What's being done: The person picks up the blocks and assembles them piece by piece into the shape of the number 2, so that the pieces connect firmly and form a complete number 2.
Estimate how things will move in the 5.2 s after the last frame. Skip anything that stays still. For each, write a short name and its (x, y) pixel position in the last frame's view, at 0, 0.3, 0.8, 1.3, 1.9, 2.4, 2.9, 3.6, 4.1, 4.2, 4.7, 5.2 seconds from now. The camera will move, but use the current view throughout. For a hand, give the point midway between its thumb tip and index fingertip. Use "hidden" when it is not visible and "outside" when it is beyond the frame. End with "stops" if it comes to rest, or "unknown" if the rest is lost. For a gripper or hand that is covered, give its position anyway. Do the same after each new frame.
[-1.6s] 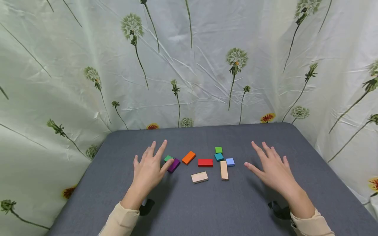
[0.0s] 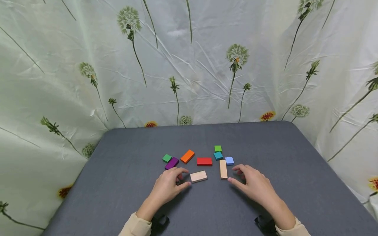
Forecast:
pale pink rectangular block: (198, 176) (198, 176) (198, 176) (199, 176) (198, 178) (197, 182) stops
long natural wooden block: (223, 169) (223, 169) (223, 169) (223, 169) (223, 169) (223, 169) (223, 169) (223, 169) (223, 169) (223, 170) (223, 175) (220, 181)

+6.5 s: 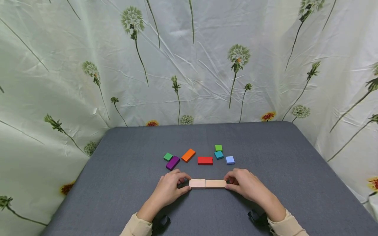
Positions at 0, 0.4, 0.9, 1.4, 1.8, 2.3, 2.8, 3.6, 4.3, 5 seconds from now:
right hand: (223, 187) (224, 188) (223, 189) (223, 189) (223, 189) (224, 182) (220, 168) (212, 163) stops

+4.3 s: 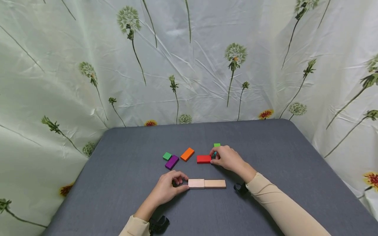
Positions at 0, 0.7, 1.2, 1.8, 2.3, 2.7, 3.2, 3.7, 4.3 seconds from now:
red rectangular block: (204, 159) (204, 161) (202, 163) (198, 167) (196, 169) (196, 169) (196, 169) stops
right hand: (209, 161) (209, 162) (206, 163) (203, 166) (201, 167) (200, 167) (200, 167) (200, 167) (197, 168)

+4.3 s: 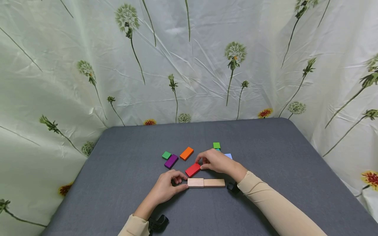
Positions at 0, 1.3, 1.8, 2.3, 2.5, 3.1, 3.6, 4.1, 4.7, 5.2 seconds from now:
orange rectangular block: (187, 153) (187, 153) (187, 153) (187, 153) (187, 153) (187, 153) (187, 153) (186, 153) (189, 152) (195, 152)
right hand: (197, 167) (194, 168) (194, 168) (194, 167) (195, 164) (193, 155) (187, 152) (185, 152) (189, 151) (195, 152)

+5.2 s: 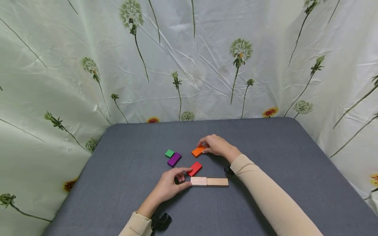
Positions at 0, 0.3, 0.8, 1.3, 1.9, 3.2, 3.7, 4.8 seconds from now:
orange rectangular block: (198, 151) (201, 153) (204, 156) stops
right hand: (198, 151) (201, 152) (203, 156) (204, 159) (204, 160) (207, 153) (216, 150) (219, 150)

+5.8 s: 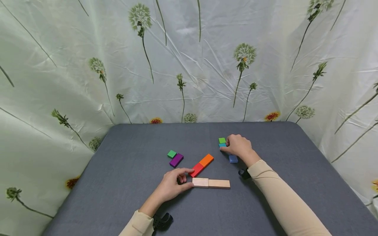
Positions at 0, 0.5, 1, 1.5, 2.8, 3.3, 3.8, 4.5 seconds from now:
teal square block: (223, 146) (217, 148) (213, 150) stops
right hand: (224, 149) (218, 149) (214, 150) (212, 151) (212, 152) (212, 151) (213, 152) (215, 149)

